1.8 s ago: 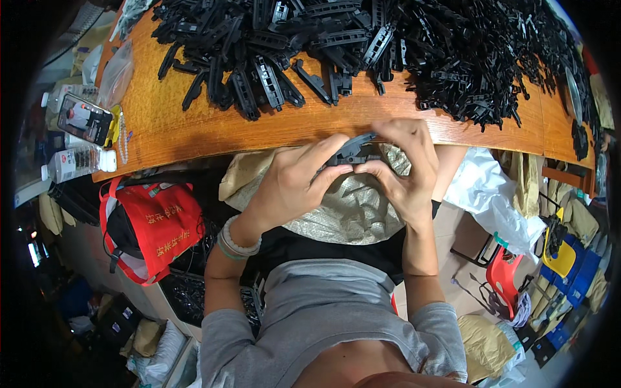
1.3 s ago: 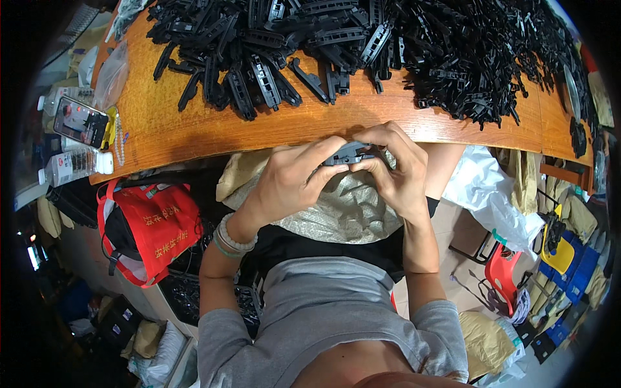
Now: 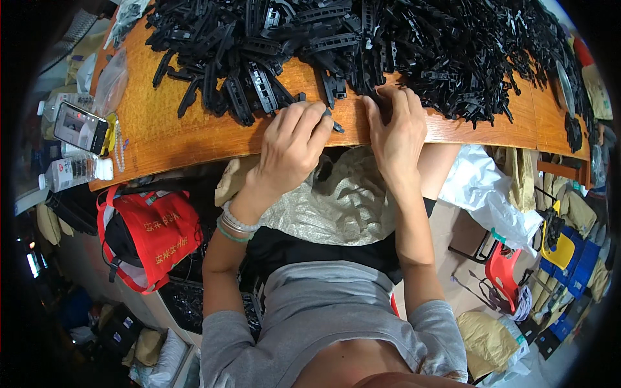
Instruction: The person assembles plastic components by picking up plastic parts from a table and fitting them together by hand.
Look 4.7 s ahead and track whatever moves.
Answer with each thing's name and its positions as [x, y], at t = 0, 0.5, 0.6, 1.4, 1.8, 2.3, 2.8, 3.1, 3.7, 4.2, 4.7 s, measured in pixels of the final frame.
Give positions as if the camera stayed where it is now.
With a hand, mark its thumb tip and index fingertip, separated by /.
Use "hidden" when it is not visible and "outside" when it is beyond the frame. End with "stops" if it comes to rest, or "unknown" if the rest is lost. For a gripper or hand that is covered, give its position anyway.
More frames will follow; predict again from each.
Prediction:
black plastic housing: [322, 114] [339, 130] [341, 129] [346, 151] [342, 155] [341, 152] hidden hidden hidden hidden hidden
black plastic lever: [380, 101] [384, 129] [365, 157] [354, 161] [350, 162] [349, 159] hidden hidden hidden hidden hidden
black plastic housing: [328, 89] [328, 89] [328, 89] [328, 89] [328, 89] [328, 89] [328, 92] [323, 99] [326, 130] [332, 144] [346, 144]
black plastic lever: hidden hidden hidden hidden hidden hidden [368, 83] [374, 100] [351, 158] [345, 168] [348, 160]
left hand: [316, 128]/[327, 115] [328, 131]/[336, 118] [334, 135]/[340, 120] [342, 169]/[344, 139] [343, 171]/[346, 145] [339, 169]/[343, 143] [325, 103]/[330, 85] [332, 109]/[327, 101] [313, 137]/[320, 124] [330, 147]/[335, 137] [331, 157]/[342, 135]
right hand: [373, 102]/[381, 97] [385, 134]/[391, 122] [369, 158]/[372, 145] [352, 164]/[358, 135] [350, 162]/[357, 144] [348, 162]/[354, 144] [375, 95]/[369, 84] [369, 100]/[375, 93] [356, 164]/[349, 153] [352, 170]/[348, 156] [354, 162]/[356, 154]

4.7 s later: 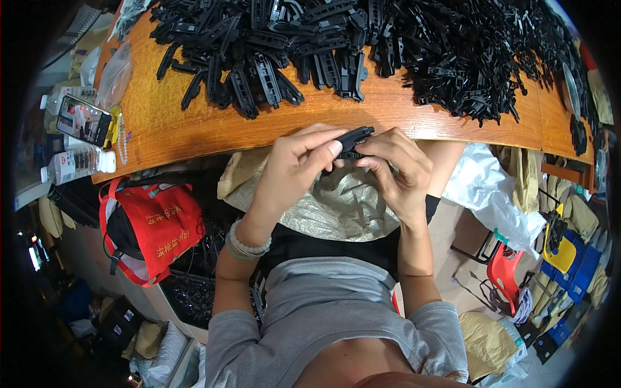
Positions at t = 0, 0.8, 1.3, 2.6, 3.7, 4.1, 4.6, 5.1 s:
black plastic housing: [351, 139] [347, 157] hidden hidden hidden hidden hidden hidden
black plastic housing: hidden hidden hidden [320, 82] [467, 293] [488, 321] [398, 176] [342, 135]
black plastic lever: hidden hidden hidden [392, 96] [394, 103] [393, 106] [394, 112] [350, 154]
left hand: [336, 151]/[347, 129] [342, 173]/[345, 144] [345, 146]/[345, 128] [348, 95]/[339, 92] [407, 350]/[444, 257] [418, 361]/[461, 277] [381, 190]/[393, 149] [318, 131]/[332, 125]
right hand: [359, 157]/[362, 149] [349, 169]/[361, 146] [408, 98]/[410, 85] [385, 87]/[391, 69] [385, 94]/[395, 68] [382, 98]/[387, 85] [385, 106]/[384, 95] [365, 155]/[360, 143]

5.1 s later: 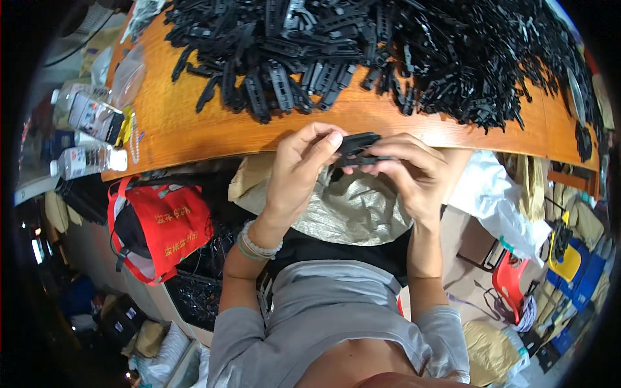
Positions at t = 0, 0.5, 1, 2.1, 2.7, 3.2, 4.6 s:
black plastic housing: [355, 143] [364, 152] [362, 167] hidden hidden hidden hidden
black plastic lever: [363, 161] [368, 166] [369, 178] hidden hidden hidden hidden
black plastic housing: hidden hidden hidden hidden [302, 14] [316, 92] [370, 156]
black plastic lever: hidden hidden hidden [391, 84] [411, 95] [417, 95] [378, 164]
left hand: [333, 138]/[346, 132] [363, 174]/[366, 136] [357, 184]/[358, 154] [304, 55]/[310, 45] [298, 23]/[289, 16] [303, 82]/[320, 66] [363, 169]/[370, 143]
right hand: [377, 162]/[373, 150] [378, 164]/[378, 153] [366, 181]/[375, 147] [397, 92]/[391, 77] [407, 88]/[406, 74] [435, 99]/[434, 90] [375, 165]/[383, 143]

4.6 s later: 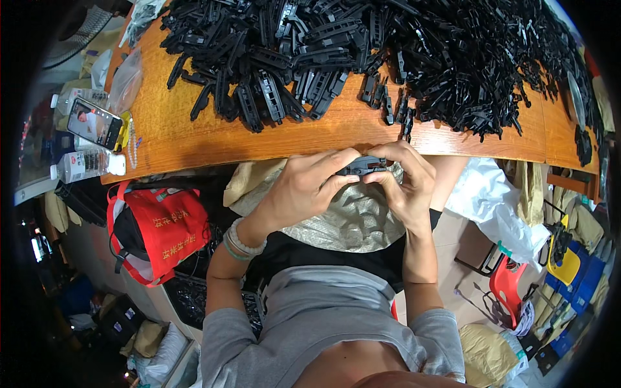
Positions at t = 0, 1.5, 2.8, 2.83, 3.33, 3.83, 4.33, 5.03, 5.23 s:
black plastic housing: hidden [313, 61] [363, 151] [363, 151] [362, 157] hidden hidden hidden hidden
black plastic lever: [388, 110] [391, 98] [373, 162] [373, 162] [371, 165] hidden hidden hidden hidden
black plastic housing: hidden hidden hidden hidden hidden hidden [371, 124] [366, 160] [370, 164]
black plastic lever: [408, 126] [408, 126] [408, 126] [408, 126] [408, 126] [413, 137] [402, 146] [372, 173] [377, 173]
left hand: [352, 177]/[359, 151] [319, 59]/[315, 53] [358, 169]/[362, 139] [358, 169]/[363, 140] [358, 177]/[360, 152] [329, 68]/[329, 61] [360, 128]/[359, 122] [360, 176]/[366, 143] [361, 182]/[369, 153]
right hand: [365, 172]/[372, 151] [392, 108]/[391, 102] [366, 166]/[372, 135] [366, 165]/[372, 136] [366, 170]/[371, 145] [403, 134]/[414, 129] [404, 155]/[408, 146] [371, 170]/[383, 143] [371, 174]/[380, 151]

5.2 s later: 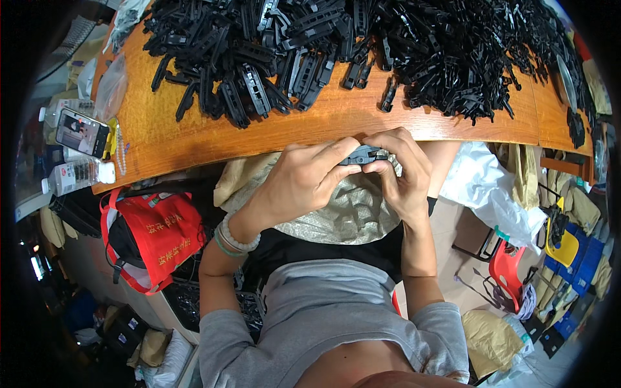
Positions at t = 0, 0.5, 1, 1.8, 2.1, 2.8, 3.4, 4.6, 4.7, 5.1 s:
black plastic housing: [324, 72] [324, 72] [326, 67] [339, 133] [341, 142] [339, 139] [344, 146] hidden hidden hidden
black plastic lever: [388, 95] [388, 95] [374, 102] [360, 145] [347, 162] [344, 152] [353, 157] hidden hidden hidden
black plastic housing: [310, 94] [310, 94] [310, 94] [310, 94] [310, 94] [310, 94] [310, 94] [331, 94] [333, 96] [341, 126]
black plastic lever: [351, 76] [351, 76] [351, 76] [351, 76] [351, 76] [351, 76] [351, 76] [360, 100] [371, 100] [357, 143]
left hand: [352, 171]/[359, 142] [329, 136]/[330, 118] [335, 78]/[323, 71] [340, 148]/[345, 126] [328, 132]/[339, 131] [340, 160]/[341, 127] [340, 166]/[344, 134] [328, 107]/[324, 100] [326, 106]/[323, 97] [331, 116]/[343, 108]
right hand: [362, 163]/[370, 139] [360, 163]/[360, 143] [376, 114]/[371, 96] [363, 151]/[355, 134] [356, 168]/[353, 154] [356, 155]/[361, 144] [356, 156]/[362, 132] [369, 108]/[366, 96] [376, 109]/[373, 99] [363, 147]/[363, 133]

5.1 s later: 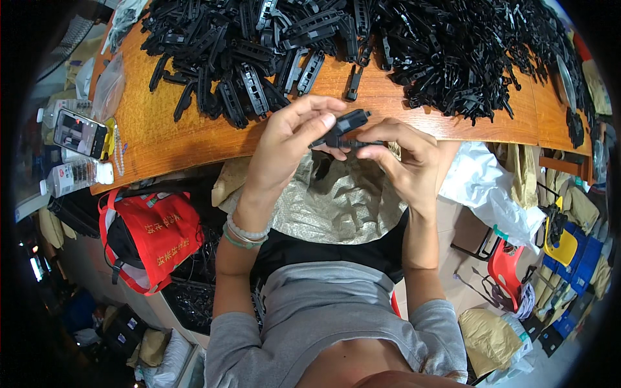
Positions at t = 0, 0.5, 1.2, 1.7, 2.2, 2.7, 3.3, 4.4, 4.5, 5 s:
black plastic housing: [341, 126] [346, 138] [349, 145] hidden hidden hidden hidden hidden hidden hidden
black plastic housing: [310, 73] [310, 73] [310, 73] [298, 66] [344, 115] [341, 132] [346, 144] hidden hidden hidden
black plastic lever: [354, 83] [354, 83] [354, 83] [348, 92] [360, 131] [350, 142] [356, 148] hidden hidden hidden
black plastic lever: hidden hidden hidden hidden hidden hidden hidden [356, 88] [356, 89] [378, 95]
left hand: [331, 116]/[342, 108] [342, 159]/[343, 128] [346, 162]/[350, 136] [319, 78]/[309, 61] [328, 101]/[333, 97] [352, 151]/[349, 122] [346, 159]/[349, 130] [331, 89]/[344, 54] [331, 93]/[344, 58] [334, 93]/[340, 64]
right hand: [363, 147]/[363, 134] [359, 147]/[367, 119] [354, 160]/[359, 134] [359, 98]/[352, 80] [365, 136]/[367, 120] [363, 138]/[362, 126] [358, 148]/[363, 129] [358, 104]/[355, 85] [356, 108]/[353, 90] [413, 122]/[404, 109]

